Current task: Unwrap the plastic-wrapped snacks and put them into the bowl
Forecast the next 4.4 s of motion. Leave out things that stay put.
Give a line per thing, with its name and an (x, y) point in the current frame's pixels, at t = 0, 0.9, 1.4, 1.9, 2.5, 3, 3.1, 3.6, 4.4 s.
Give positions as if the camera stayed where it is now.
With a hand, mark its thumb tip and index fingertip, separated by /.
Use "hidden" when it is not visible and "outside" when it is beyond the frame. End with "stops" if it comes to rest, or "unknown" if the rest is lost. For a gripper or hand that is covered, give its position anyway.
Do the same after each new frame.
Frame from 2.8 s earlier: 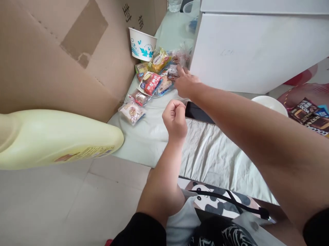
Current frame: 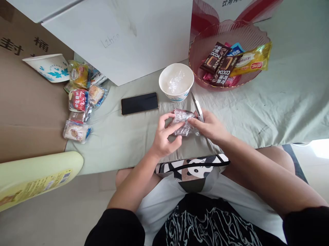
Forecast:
brown chocolate snack packets: (184, 123) (162, 116) (176, 127) (174, 128) (184, 110) (184, 115) (183, 118) (180, 122) hidden
clear plastic wrap: (184, 123) (170, 112) (176, 125) (164, 124) (174, 110) (169, 120) (171, 124) (177, 144) (178, 138)
white utility knife: (198, 109) (182, 121) (207, 107) (215, 111) stops
left hand: (179, 133)/(184, 125) (171, 123)/(157, 107) (168, 127)/(162, 110) (156, 116)/(154, 116) (162, 120)/(150, 103) (161, 134)/(163, 136) (162, 139)/(164, 142) (168, 129)/(166, 123) (147, 121)/(144, 126)
right hand: (185, 118)/(192, 120) (183, 120)/(183, 131) (208, 107)/(206, 104) (184, 132)/(175, 121) (203, 112)/(199, 101) (204, 120)/(199, 123) (203, 128)/(198, 131) (189, 129)/(185, 117) unknown

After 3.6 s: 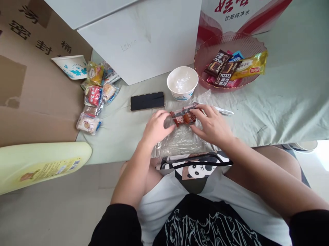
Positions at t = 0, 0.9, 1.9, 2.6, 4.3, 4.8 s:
brown chocolate snack packets: (184, 118) hidden (223, 65) stops
clear plastic wrap: (181, 135) (181, 129) (174, 124) (177, 113) (177, 115) (185, 161)
left hand: (173, 124)/(171, 119) (155, 113)/(151, 118) (138, 102)/(151, 106) (145, 104)/(143, 99) (153, 116)/(149, 120) (169, 116)/(165, 125)

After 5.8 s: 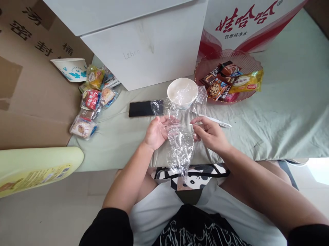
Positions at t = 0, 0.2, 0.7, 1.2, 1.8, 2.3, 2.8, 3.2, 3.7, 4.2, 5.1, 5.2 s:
clear plastic wrap: (180, 137) (181, 138) (186, 150) (181, 146) (180, 146) (177, 135) (178, 136) (178, 127) (184, 132) (178, 131) (185, 97) (185, 97)
left hand: (163, 116)/(173, 118) (178, 132)/(183, 125) (177, 139)/(183, 131) (170, 132)/(171, 136) (178, 140)/(176, 130) (167, 129)/(171, 119) (165, 129)/(166, 127) (154, 115)/(154, 120) (182, 139)/(184, 125) (178, 134)/(178, 128) (181, 105)/(184, 104) (182, 103)/(185, 103)
right hand: (191, 125)/(190, 125) (191, 130)/(188, 129) (193, 129)/(191, 128) (199, 122)/(196, 134) (187, 137)/(183, 125) (185, 135)/(190, 137) (195, 126)/(193, 132) (192, 127)/(196, 116) (187, 142)/(193, 145) (184, 135)/(184, 130) (202, 119)/(200, 116) (204, 117)/(202, 115)

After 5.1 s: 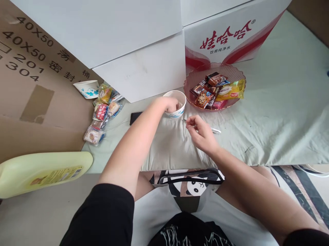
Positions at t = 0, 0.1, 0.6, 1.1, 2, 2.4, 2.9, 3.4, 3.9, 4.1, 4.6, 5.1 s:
clear plastic wrap: (176, 107) (176, 107) (170, 104) stops
white utility knife: (212, 129) (212, 129) (212, 129) (212, 129) (192, 129) (187, 135) (199, 123) (203, 126) stops
red and blue snack packets: (100, 111) (100, 111) (101, 113) (97, 112) (164, 128) (165, 131) (165, 127) (165, 137) (167, 138) (166, 139) (165, 138) (168, 125)
clear plastic wrap: (100, 111) (100, 111) (101, 113) (97, 112) (161, 128) (161, 132) (161, 128) (155, 133) (158, 134) (158, 135) (157, 137) (169, 124)
left hand: (174, 114)/(177, 113) (175, 112)/(178, 112) (113, 115)/(109, 109) (102, 116)/(92, 109) (162, 130)/(160, 121) (158, 129)/(163, 121) (166, 136)/(161, 124) (151, 127)/(152, 130) (157, 134)/(152, 127) (157, 129)/(153, 128) (149, 129)/(144, 125) (156, 129)/(154, 124)
right hand: (187, 127)/(186, 124) (190, 125)/(188, 123) (186, 130)/(185, 129) (182, 136)/(181, 135) (184, 132)/(183, 130) (179, 137)/(184, 136) (188, 130)/(186, 127) (180, 138)/(174, 129) (174, 142)/(170, 132) (175, 141)/(172, 137) (183, 135)/(178, 137) (189, 127)/(184, 124)

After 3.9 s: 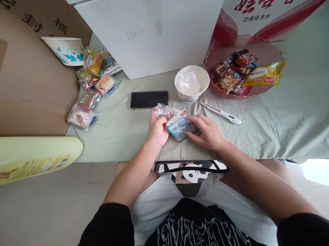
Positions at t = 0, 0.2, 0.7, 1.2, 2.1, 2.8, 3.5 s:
red and blue snack packets: (179, 126) (178, 127) (176, 126) (180, 110) (188, 118) (186, 121) hidden
clear plastic wrap: (173, 120) (173, 121) (172, 123) (189, 108) (187, 131) (177, 137) (186, 125)
left hand: (168, 119)/(162, 110) (170, 114)/(162, 112) (157, 113)/(150, 108) (164, 114)/(163, 107) (171, 118)/(167, 128) (169, 119)/(168, 120) (163, 115)/(159, 116)
right hand: (187, 131)/(184, 119) (188, 129)/(183, 125) (200, 123)/(193, 125) (209, 114)/(202, 110) (202, 120)/(204, 127) (188, 136)/(185, 120) unknown

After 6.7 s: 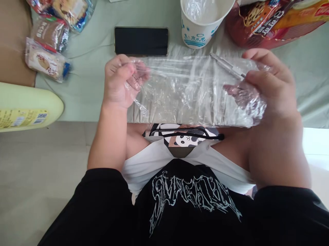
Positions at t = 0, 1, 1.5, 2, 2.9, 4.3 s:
clear plastic wrap: (193, 90) (179, 82) (188, 71) (185, 91) (191, 77) hidden
left hand: (134, 63)/(131, 72) (153, 38)/(172, 54) (180, 68)/(180, 66) (180, 68)/(173, 79) (171, 62)/(168, 70) unknown
right hand: (241, 76)/(240, 63) (187, 96)/(186, 99) (203, 67)/(194, 68) unknown

